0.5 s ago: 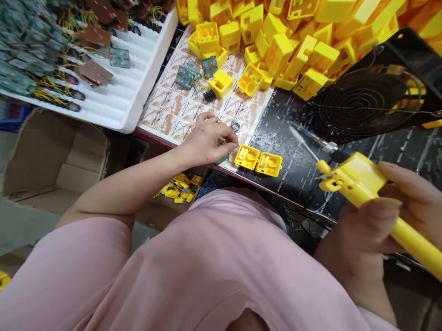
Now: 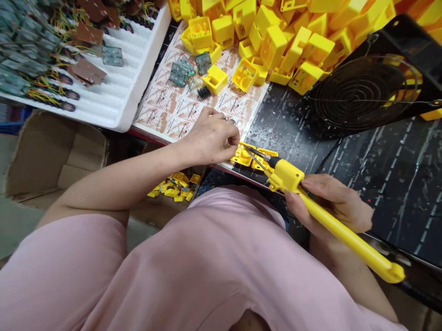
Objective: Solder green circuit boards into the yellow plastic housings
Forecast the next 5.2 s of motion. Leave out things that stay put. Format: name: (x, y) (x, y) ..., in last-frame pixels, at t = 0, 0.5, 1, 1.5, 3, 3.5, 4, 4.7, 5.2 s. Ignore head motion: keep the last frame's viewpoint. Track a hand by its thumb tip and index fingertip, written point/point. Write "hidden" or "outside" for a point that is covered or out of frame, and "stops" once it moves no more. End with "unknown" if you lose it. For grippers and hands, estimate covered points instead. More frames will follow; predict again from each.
yellow soldering gun: (298, 191) (308, 193) (314, 186) (332, 184) (258, 125) (271, 139) (305, 195) (307, 191) (339, 183)
green circuit board with wires: (218, 155) (218, 154) (219, 154) (219, 154) (225, 160) (230, 164) hidden hidden hidden
left hand: (233, 145)/(231, 147) (233, 144)/(233, 150) (223, 116)/(224, 117) (230, 124)/(231, 117) (227, 147)/(229, 141) (229, 148)/(230, 152) stops
right hand: (284, 191)/(300, 187) (289, 187)/(302, 196) (297, 182)/(337, 164) (313, 204)/(362, 169) (231, 147)/(235, 129) (243, 159)/(246, 143) (292, 199)/(311, 176) (292, 201)/(296, 203) (332, 205)/(387, 156)

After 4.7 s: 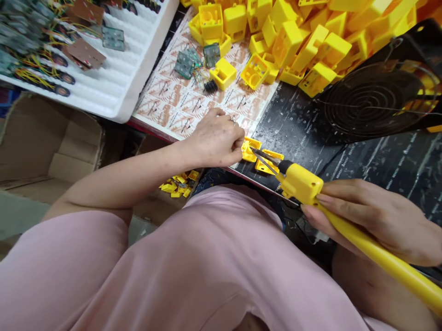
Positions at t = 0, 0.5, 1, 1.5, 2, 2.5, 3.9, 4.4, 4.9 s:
yellow soldering gun: (314, 197) (350, 191) (344, 177) (293, 154) (296, 153) (297, 156) (324, 171) (352, 208) (305, 203)
yellow plastic housing: (223, 74) (223, 74) (223, 74) (226, 75) (241, 148) (249, 154) stops
green circuit board with wires: (211, 54) (211, 54) (211, 54) (211, 54) (211, 54) (211, 54) (213, 136) hidden hidden
left hand: (236, 150)/(232, 152) (233, 149)/(231, 151) (245, 164)/(264, 141) (230, 84)/(236, 71) (248, 131)/(247, 125) (249, 158)/(252, 132) (222, 135)/(222, 133) (235, 152)/(234, 157) (236, 151)/(235, 156)
right hand: (298, 206)/(300, 208) (342, 214)/(403, 167) (308, 185)/(338, 161) (258, 173)/(269, 157) (260, 169)/(272, 156) (263, 168)/(273, 156) (292, 190)/(314, 165) (360, 203)/(372, 179) (292, 209)/(303, 209)

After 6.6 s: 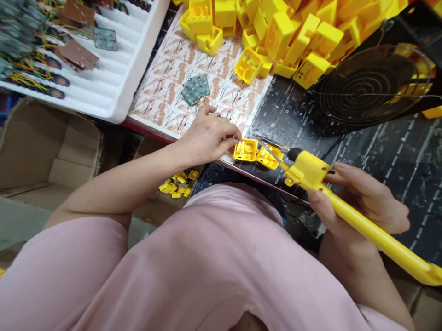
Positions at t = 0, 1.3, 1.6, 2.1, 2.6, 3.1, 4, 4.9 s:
yellow soldering gun: (319, 186) (335, 159) (310, 137) (268, 109) (303, 128) (363, 159) (240, 115) (294, 114)
yellow plastic housing: (269, 156) (269, 156) (278, 149) (253, 132) (252, 137) stops
green circuit board with wires: (192, 92) (192, 92) (191, 93) (189, 95) (212, 135) (210, 129) hidden hidden
green circuit board with wires: (200, 86) (200, 86) (200, 86) (200, 86) (200, 86) (200, 86) (184, 90) (251, 125)
left hand: (232, 139)/(235, 141) (235, 141)/(234, 144) (200, 99)/(210, 101) (199, 101)/(203, 106) (227, 118)/(231, 122) (220, 113)/(220, 115) (194, 44)/(183, 41) (300, 76)/(295, 92)
right hand: (300, 186)/(328, 168) (300, 174)/(313, 151) (272, 162)/(285, 139) (246, 139)/(246, 117) unknown

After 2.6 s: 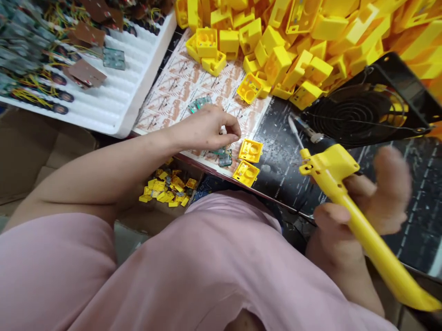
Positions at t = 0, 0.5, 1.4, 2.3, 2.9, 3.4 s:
yellow soldering gun: (303, 151) (356, 185) (245, 135) (295, 139) (306, 139) (373, 206)
green circuit board with wires: (215, 150) (216, 146) hidden hidden hidden (255, 143)
green circuit board with wires: (199, 106) (199, 106) (194, 113) (255, 145) (247, 147) (276, 143)
left hand: (231, 136)/(234, 138) (226, 133)/(225, 134) (210, 82)/(199, 77) (301, 112)/(296, 123) (285, 120)/(280, 127) (291, 204)/(292, 210)

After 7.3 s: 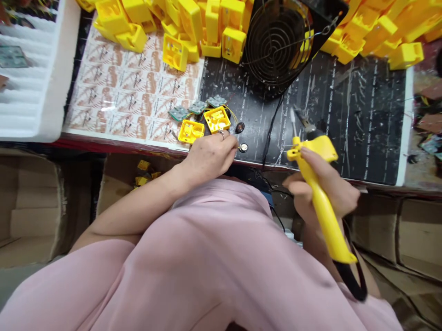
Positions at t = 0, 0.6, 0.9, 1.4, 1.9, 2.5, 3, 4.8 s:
yellow soldering gun: hidden (287, 138) (261, 133) (277, 134) (305, 188) (284, 183) (306, 173) (223, 101)
green circuit board with wires: (217, 101) (217, 101) (217, 101) (217, 101) (217, 101) (217, 101) (217, 101) (184, 70)
left hand: (233, 146)/(231, 148) (231, 145)/(231, 146) (231, 146)/(231, 147) (231, 145)/(229, 148) (231, 143)/(227, 147) (232, 143)/(229, 147) (231, 143)/(228, 146) (189, 99)/(193, 102)

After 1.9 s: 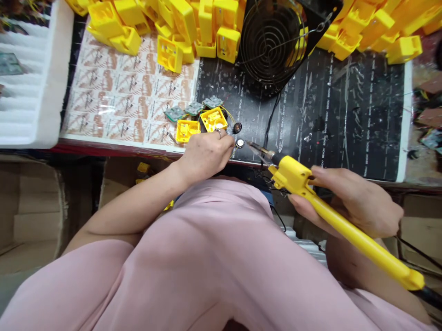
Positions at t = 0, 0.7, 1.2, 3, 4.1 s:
yellow soldering gun: (304, 188) (283, 183) (305, 173) (220, 102) (230, 96)
green circuit board with wires: (212, 102) (212, 102) (212, 102) (177, 70) (133, 44)
left hand: (229, 144)/(225, 147) (230, 143)/(227, 147) (229, 143)/(227, 146) (185, 100)/(190, 104) (173, 127)/(191, 124)
right hand: (294, 196)/(302, 170) (273, 195)/(278, 196) (290, 185)/(299, 156) (205, 138)/(204, 116) (215, 144)/(206, 111)

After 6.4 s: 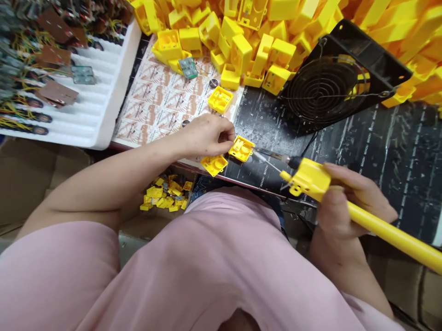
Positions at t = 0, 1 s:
yellow soldering gun: (323, 189) (302, 180)
right hand: (327, 193)/(333, 164) (282, 179)/(296, 185)

